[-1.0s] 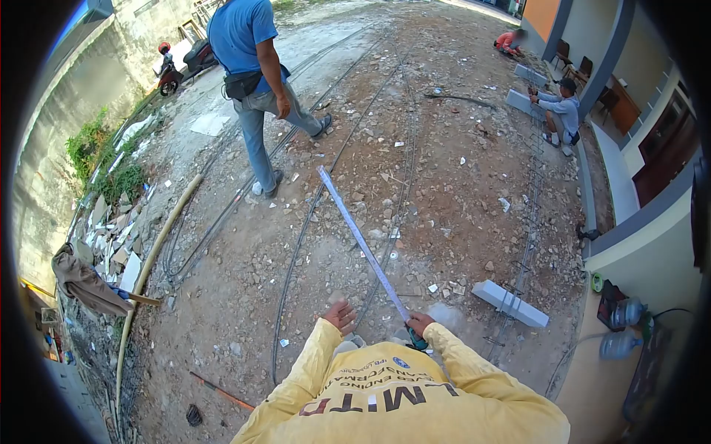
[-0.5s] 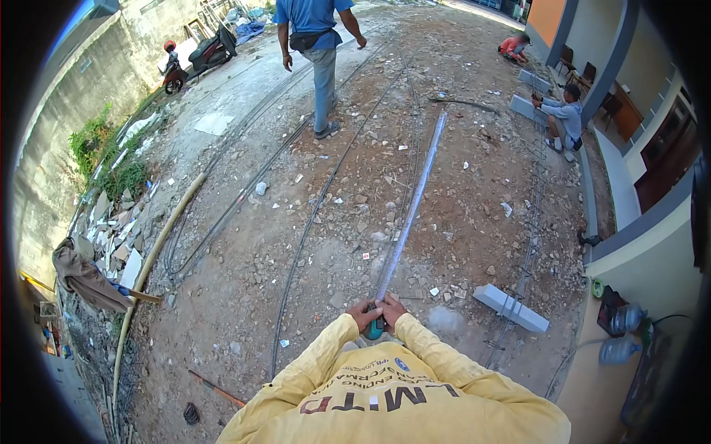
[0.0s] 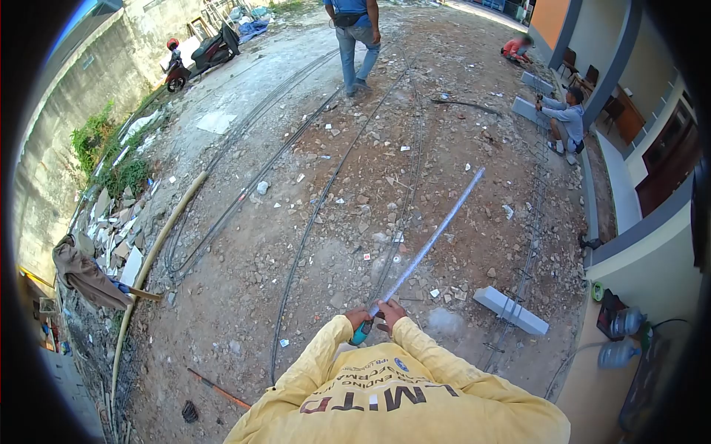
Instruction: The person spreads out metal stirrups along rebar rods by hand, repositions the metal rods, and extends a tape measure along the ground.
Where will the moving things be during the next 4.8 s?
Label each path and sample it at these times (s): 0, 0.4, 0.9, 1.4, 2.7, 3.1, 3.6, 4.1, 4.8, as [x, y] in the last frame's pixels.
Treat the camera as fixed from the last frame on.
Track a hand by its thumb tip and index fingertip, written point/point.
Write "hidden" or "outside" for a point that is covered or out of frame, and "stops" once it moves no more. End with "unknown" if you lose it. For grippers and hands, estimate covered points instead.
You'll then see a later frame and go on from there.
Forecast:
teal tape measure: [360, 334] [317, 355] [311, 368] [313, 366] [313, 363] [322, 351] [275, 378] [296, 349] [351, 317]
left hand: [369, 318]/[372, 316] [329, 348]/[331, 349] [327, 359]/[330, 360] [328, 356]/[332, 356] [331, 349]/[331, 352] [339, 336]/[341, 340] [292, 370]/[296, 372] [311, 335]/[314, 341] [351, 316]/[352, 319]
right hand: [380, 303]/[377, 303] [410, 295]/[405, 295] [412, 289]/[409, 290] [407, 294]/[406, 292] [387, 306]/[385, 307] [351, 320]/[350, 326] [383, 284]/[381, 290] [351, 282]/[351, 288] [427, 189]/[425, 196]

